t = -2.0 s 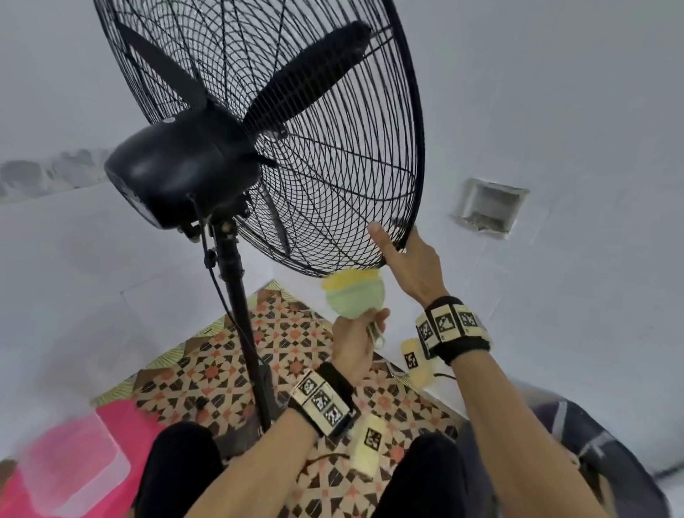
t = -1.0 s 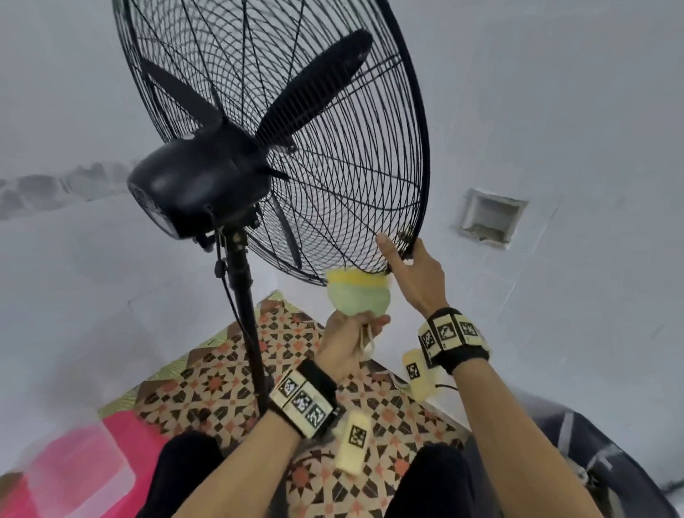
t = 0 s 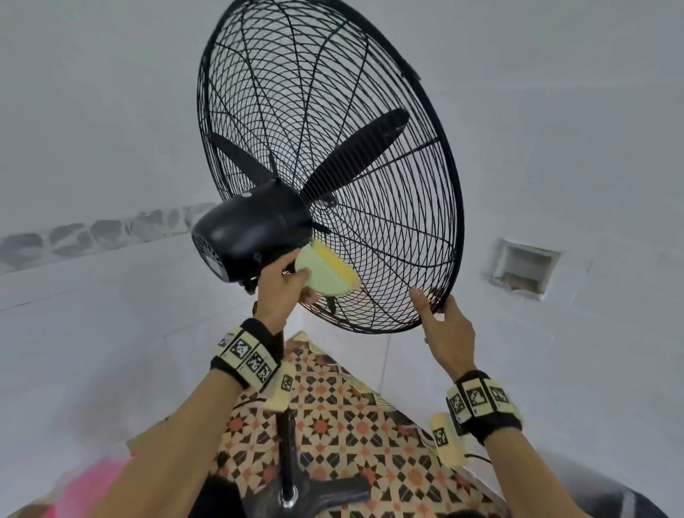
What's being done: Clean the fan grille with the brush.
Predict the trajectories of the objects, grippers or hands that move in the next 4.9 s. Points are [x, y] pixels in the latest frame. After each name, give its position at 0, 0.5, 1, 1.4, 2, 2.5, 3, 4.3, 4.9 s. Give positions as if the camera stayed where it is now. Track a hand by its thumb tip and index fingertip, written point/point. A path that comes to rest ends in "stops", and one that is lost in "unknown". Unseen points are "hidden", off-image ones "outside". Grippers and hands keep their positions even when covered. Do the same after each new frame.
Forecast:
green brush with yellow bristles: [326, 270] [332, 285] [338, 287] [355, 305] [342, 299] [373, 328] [378, 340] [390, 359] [362, 349]
left hand: [306, 275]/[306, 253] [310, 283]/[307, 261] [319, 292]/[312, 269] [334, 308]/[325, 283] [326, 309]/[308, 285] [356, 333]/[341, 306] [359, 344]/[344, 316] [376, 373]/[370, 353] [373, 358]/[368, 348]

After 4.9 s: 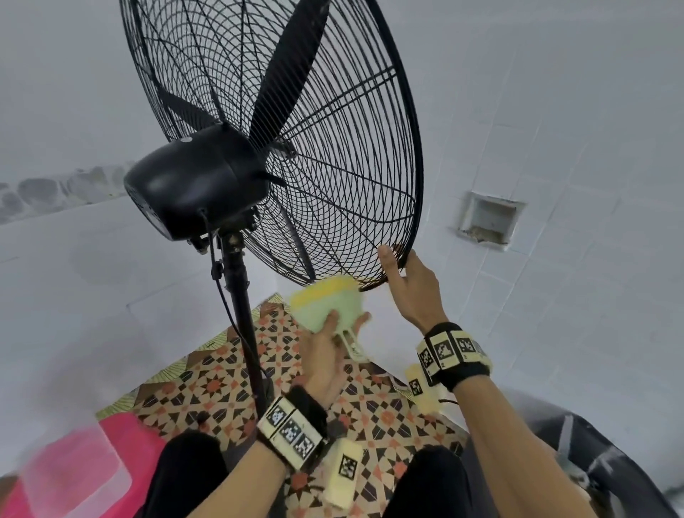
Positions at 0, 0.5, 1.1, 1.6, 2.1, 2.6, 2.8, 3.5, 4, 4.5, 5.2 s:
green brush with yellow bristles: [326, 304] [317, 296] [331, 308] [351, 310] [347, 304] [321, 286] [309, 273] [316, 283] [310, 245] [279, 198] [287, 217]
left hand: [337, 312]/[333, 302] [331, 307]/[324, 294] [343, 318]/[341, 317] [357, 317]/[359, 310] [353, 309]/[353, 303] [324, 292]/[317, 286] [311, 278]/[306, 276] [320, 294]/[305, 278] [296, 267]/[278, 250] [261, 212]/[265, 214] [270, 229]/[274, 232]
right hand: [384, 248]/[386, 258] [384, 247]/[387, 261] [383, 250]/[392, 263] [384, 250]/[389, 260] [383, 251]/[390, 262] [384, 250]/[391, 262] [385, 249]/[391, 260] [337, 274]/[333, 291] [330, 246]/[321, 256] [411, 165]/[431, 168] [375, 176]/[422, 166]

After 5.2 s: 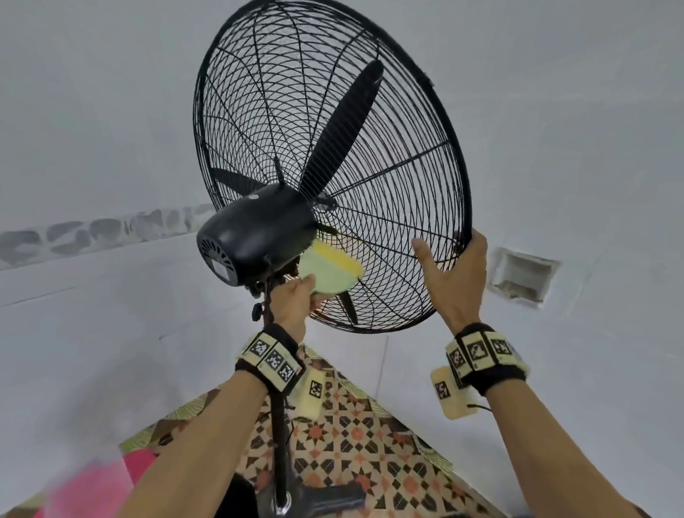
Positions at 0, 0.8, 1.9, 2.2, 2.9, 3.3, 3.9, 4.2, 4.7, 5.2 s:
green brush with yellow bristles: [329, 267] [344, 262] [328, 261] [336, 274] [337, 289] [341, 290] [351, 272] [363, 278] [366, 282] [366, 315]
left hand: [313, 278]/[317, 281] [327, 280]/[330, 279] [312, 280]/[317, 276] [317, 289]/[324, 289] [322, 298]/[325, 301] [324, 298]/[329, 302] [334, 290]/[338, 296] [342, 297]/[348, 298] [347, 301]/[350, 302] [352, 323]/[354, 330]
right hand: [419, 237]/[462, 229] [419, 239]/[461, 229] [417, 241]/[461, 232] [417, 243]/[462, 233] [418, 242]/[462, 230] [417, 240]/[463, 230] [416, 239]/[461, 232] [415, 240]/[460, 232] [418, 241]/[460, 233] [445, 244]/[459, 240]

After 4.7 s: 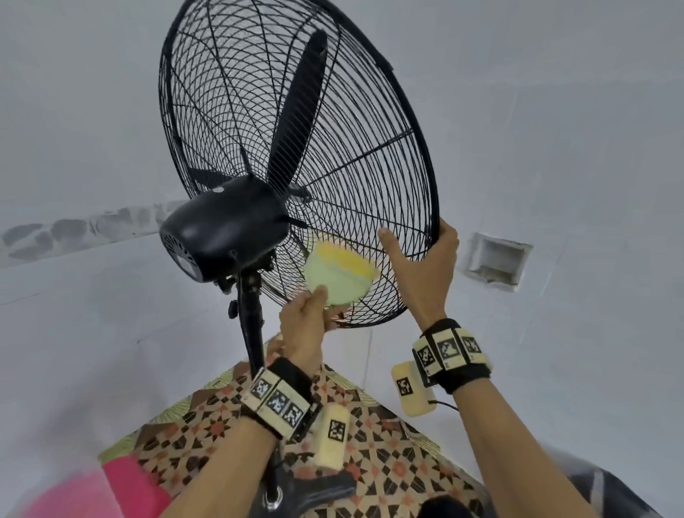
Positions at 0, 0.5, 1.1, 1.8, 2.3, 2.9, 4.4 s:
green brush with yellow bristles: [340, 273] [343, 306] [361, 282] [353, 306] [360, 284] [360, 325] [419, 273]
left hand: [322, 293]/[325, 294] [328, 315]/[331, 322] [341, 302]/[346, 301] [335, 316]/[340, 320] [343, 308]/[350, 315] [351, 337]/[354, 348] [374, 216]/[436, 180]
right hand: [388, 229]/[430, 220] [415, 231]/[430, 227] [413, 234]/[428, 229] [415, 235]/[430, 229] [414, 238]/[431, 232] [416, 235]/[432, 230] [425, 281]/[456, 276]

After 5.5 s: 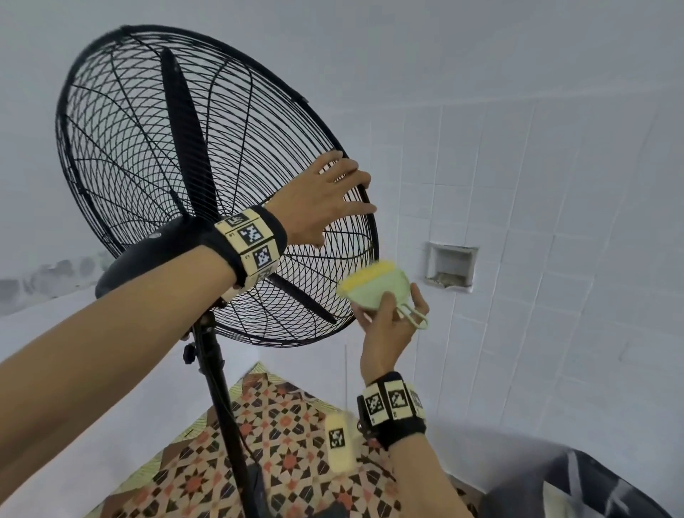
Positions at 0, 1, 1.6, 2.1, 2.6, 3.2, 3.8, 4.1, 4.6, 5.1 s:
green brush with yellow bristles: [376, 287] [355, 337] [370, 314] [359, 319] [374, 296] [386, 262] [370, 277] [369, 281] [360, 263] [360, 237]
black pedestal fan: [219, 219] [217, 222] [217, 220] [216, 221] [213, 221] [211, 221] [211, 221] [212, 217] [192, 210] [187, 204]
left hand: [319, 241]/[371, 200] [319, 242]/[369, 198] [319, 242]/[369, 202] [321, 244]/[372, 203] [319, 239]/[369, 201] [318, 231]/[368, 197] [319, 226]/[368, 196] [296, 220]/[334, 151] [282, 195]/[314, 134] [256, 200]/[292, 126]
right hand: [387, 298]/[408, 289] [366, 334]/[380, 315] [378, 312]/[399, 289] [369, 308]/[374, 299] [384, 292]/[402, 275] [400, 270]/[417, 254] [391, 282]/[405, 265] [379, 292]/[386, 281] [370, 262]/[367, 266] [378, 239]/[384, 232]

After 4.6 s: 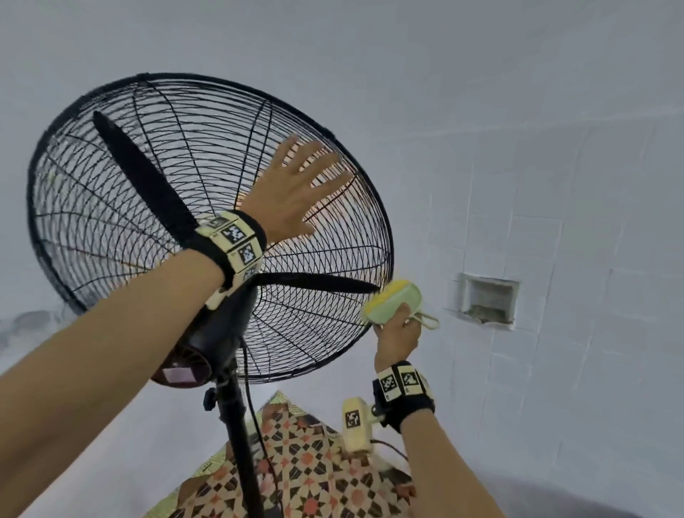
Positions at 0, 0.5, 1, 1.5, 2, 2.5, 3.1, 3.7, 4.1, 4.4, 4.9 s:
green brush with yellow bristles: [392, 303] [393, 277] [374, 285] [394, 278] [350, 288] [346, 297] [375, 297] [297, 297] [299, 301] [296, 297] [286, 294]
left hand: [310, 233]/[345, 170] [283, 239]/[323, 163] [272, 237]/[305, 161] [271, 233]/[305, 165] stops
right hand: [405, 303]/[400, 306] [414, 281]/[420, 272] [406, 292]/[414, 277] [410, 297]/[428, 287] [338, 309]/[333, 308] [340, 319]/[334, 318] [366, 316]/[360, 319] [307, 317]/[302, 320] [308, 319]/[301, 323] [304, 318]/[297, 323] [290, 315]/[283, 321]

